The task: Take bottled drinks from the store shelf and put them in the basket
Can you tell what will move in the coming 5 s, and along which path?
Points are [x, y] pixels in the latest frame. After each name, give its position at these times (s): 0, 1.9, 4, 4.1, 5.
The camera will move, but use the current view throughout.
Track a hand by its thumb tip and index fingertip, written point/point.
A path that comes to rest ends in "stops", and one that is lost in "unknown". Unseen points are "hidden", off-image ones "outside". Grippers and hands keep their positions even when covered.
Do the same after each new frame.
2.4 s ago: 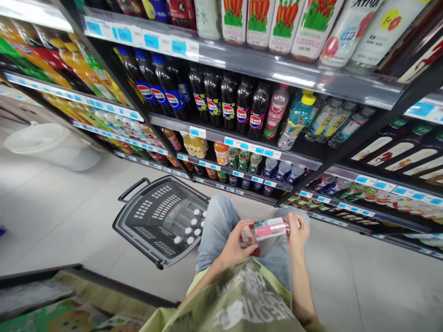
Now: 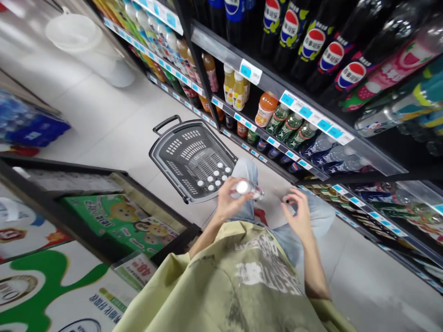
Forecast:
clear bottle with pink label: [248, 190] [200, 185] stops
left hand: [252, 193]/[246, 182] [218, 175]/[222, 174] [262, 205]/[262, 185] [262, 209]/[264, 188] [277, 221]/[274, 201]
right hand: [285, 206]/[289, 198] [335, 189]/[338, 188] unknown

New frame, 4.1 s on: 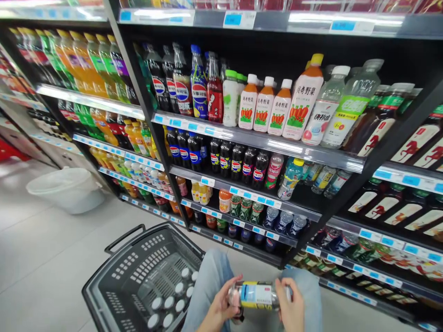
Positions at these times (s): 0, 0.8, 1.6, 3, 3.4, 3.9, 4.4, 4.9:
clear bottle with yellow label: [258, 296] [264, 292] [255, 304] [263, 301] [267, 297] [245, 296] [172, 271] [149, 311]
left hand: [238, 308]/[240, 278] [255, 315]/[248, 287] unknown
right hand: [277, 280]/[279, 290] [287, 262]/[288, 276] [274, 275]/[277, 288] [285, 270]/[286, 280] [262, 281]/[272, 280] [242, 296]/[249, 283] [302, 296]/[303, 289] [318, 319]/[318, 323]

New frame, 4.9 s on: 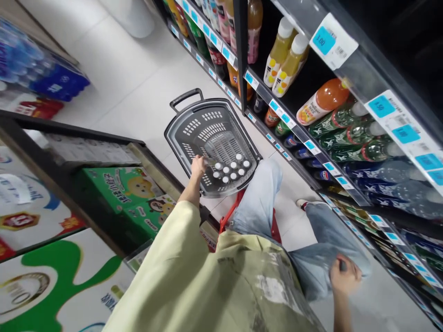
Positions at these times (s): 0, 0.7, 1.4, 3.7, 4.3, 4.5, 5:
teal bottle with yellow cap: hidden hidden hidden outside [364, 315] [366, 323] [362, 309]
left hand: [208, 164]/[208, 160] [214, 166]/[213, 161] [271, 198]/[278, 193] [355, 299]/[349, 299] [368, 279]/[365, 280] [365, 283]/[362, 289] [351, 264]/[347, 267]
right hand: [339, 259]/[335, 257] [336, 258]/[333, 258] [338, 250]/[333, 244] [317, 271]/[287, 261] [327, 262]/[300, 251] [319, 269]/[297, 251] [321, 273]/[309, 245]

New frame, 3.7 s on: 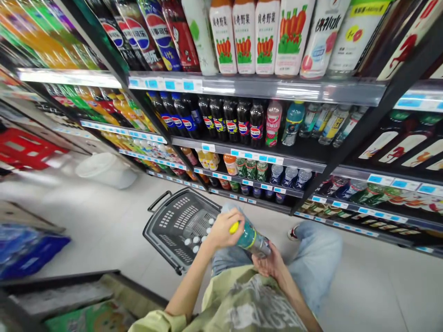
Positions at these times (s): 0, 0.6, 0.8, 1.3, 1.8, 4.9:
teal bottle with yellow cap: [249, 238] [244, 221] [244, 222] [242, 218] [238, 224] [202, 217]
left hand: [242, 219]/[244, 224] [230, 202]/[232, 205] [230, 205]/[231, 208] [226, 203]/[227, 206] [222, 210]/[222, 214] [227, 227]/[222, 216]
right hand: [264, 244]/[253, 260] [261, 230]/[253, 242] [256, 237]/[249, 242] [256, 237]/[252, 231] [267, 228]/[257, 241] [322, 112]/[328, 112]

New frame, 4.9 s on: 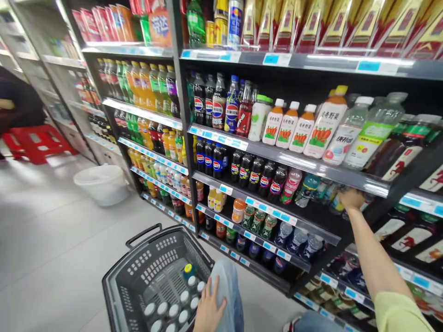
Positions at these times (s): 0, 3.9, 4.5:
clear bottle with yellow label: [341, 200] [288, 327] [246, 326]
right hand: [337, 185]/[342, 186] [285, 303]/[292, 281] outside/[250, 292]

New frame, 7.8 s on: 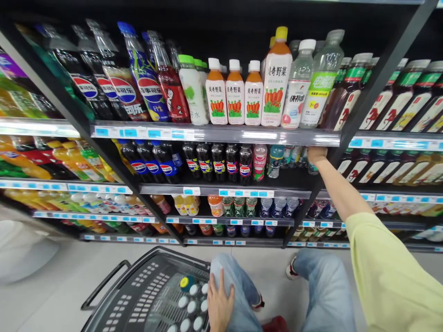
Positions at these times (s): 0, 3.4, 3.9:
clear bottle with teal and red label: [315, 162] [298, 282] hidden
right hand: [302, 143]/[308, 147] [316, 253]/[314, 263] unknown

